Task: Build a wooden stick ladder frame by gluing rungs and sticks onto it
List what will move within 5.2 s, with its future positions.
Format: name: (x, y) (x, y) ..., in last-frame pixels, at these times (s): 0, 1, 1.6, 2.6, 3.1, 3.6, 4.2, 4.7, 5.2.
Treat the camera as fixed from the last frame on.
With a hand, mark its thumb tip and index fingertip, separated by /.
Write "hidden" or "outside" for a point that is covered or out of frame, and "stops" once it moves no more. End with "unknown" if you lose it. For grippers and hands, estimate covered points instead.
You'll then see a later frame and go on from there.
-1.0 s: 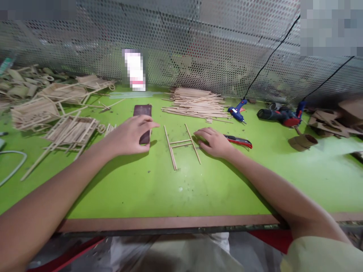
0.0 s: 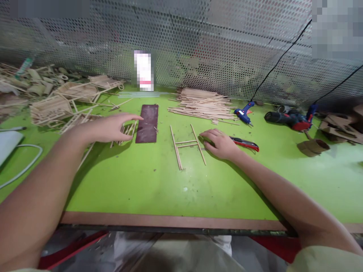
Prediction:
left hand: (130, 135)/(139, 119) (124, 140)/(133, 120) (128, 137)/(133, 122) (123, 136)/(133, 121) (139, 137)/(139, 119) (125, 133)/(133, 120) (135, 127)/(138, 119) (135, 127)/(137, 116) (139, 118)/(143, 118)

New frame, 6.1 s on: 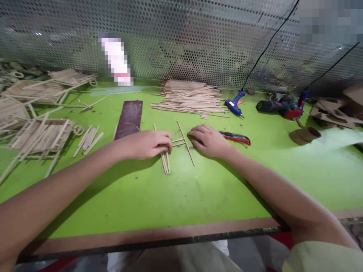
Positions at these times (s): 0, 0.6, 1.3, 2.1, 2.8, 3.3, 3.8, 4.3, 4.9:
short wooden stick: (168, 162) (168, 162) (167, 164) (168, 165) (168, 164) (182, 155) (181, 155) (175, 154) (176, 154)
left hand: (169, 148)/(170, 153) (165, 166)/(170, 147) (170, 167)/(176, 145) (169, 167)/(174, 147) (168, 162)/(171, 144) (165, 152)/(171, 147) (165, 155)/(169, 156) (169, 153)/(170, 150) (169, 154)/(170, 154)
right hand: (192, 141)/(185, 137) (175, 170)/(169, 161) (174, 175)/(166, 160) (175, 174)/(165, 160) (175, 184)/(171, 180) (180, 166)/(188, 167) (182, 162)/(188, 162) (185, 158)/(189, 161) (189, 151)/(192, 155)

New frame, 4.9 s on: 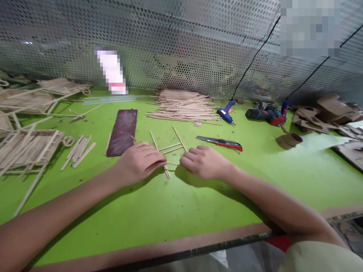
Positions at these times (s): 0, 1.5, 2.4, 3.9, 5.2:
blue hot glue gun: (226, 113) (252, 62) (238, 54) (226, 59) (210, 72)
short wooden stick: (172, 164) (170, 132) (178, 104) (184, 105) (187, 105)
left hand: (166, 164)/(166, 164) (155, 129)/(156, 131) (164, 106)/(163, 107) (171, 107)/(171, 106) (174, 106)/(174, 107)
right hand: (185, 161)/(188, 164) (252, 75)/(257, 72) (235, 71)/(240, 65) (228, 78)/(230, 71) (217, 86)/(217, 82)

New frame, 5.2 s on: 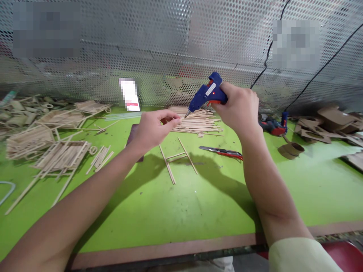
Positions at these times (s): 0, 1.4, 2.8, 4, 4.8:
blue hot glue gun: (208, 93) (216, 89) (220, 87) (218, 90) (216, 95)
short wooden stick: (190, 119) (187, 116) (185, 112) (185, 112) (183, 110)
left hand: (179, 120)/(180, 120) (175, 118)/(175, 118) (172, 115)/(172, 115) (171, 113)/(171, 114) (169, 110)/(168, 111)
right hand: (215, 103)/(215, 100) (222, 101)/(224, 100) (223, 99)/(226, 98) (222, 100)/(224, 100) (219, 105)/(222, 102)

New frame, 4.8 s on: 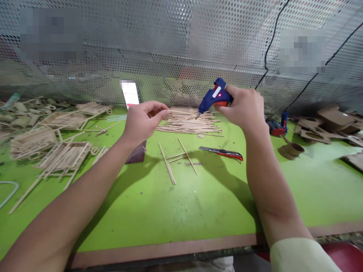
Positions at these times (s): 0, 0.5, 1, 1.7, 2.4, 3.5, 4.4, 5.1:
blue hot glue gun: (215, 96) (233, 118) (232, 121) (229, 125) stops
short wooden stick: (182, 111) (174, 104) (176, 108) (184, 132) (177, 159) (180, 171) (176, 174) (176, 174)
left hand: (169, 111)/(168, 112) (161, 103)/(160, 105) (164, 106)/(163, 108) (170, 131)/(169, 132) (166, 157)/(166, 158) (173, 176)/(173, 161) (174, 173)/(175, 164) (174, 174)/(175, 166)
right hand: (219, 106)/(221, 103) (235, 123)/(236, 119) unknown

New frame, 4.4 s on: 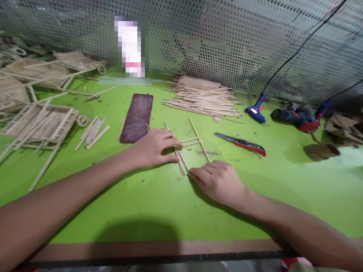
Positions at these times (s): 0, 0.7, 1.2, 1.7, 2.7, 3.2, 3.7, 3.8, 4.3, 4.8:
right hand: (194, 172)/(195, 179) (196, 172)/(197, 181) (196, 172)/(196, 180) (191, 172)/(192, 175) (193, 172)/(185, 169) (192, 168)/(182, 164) (189, 157)/(182, 152) (187, 159)/(181, 151) (185, 163)/(180, 154) (185, 163)/(181, 154)

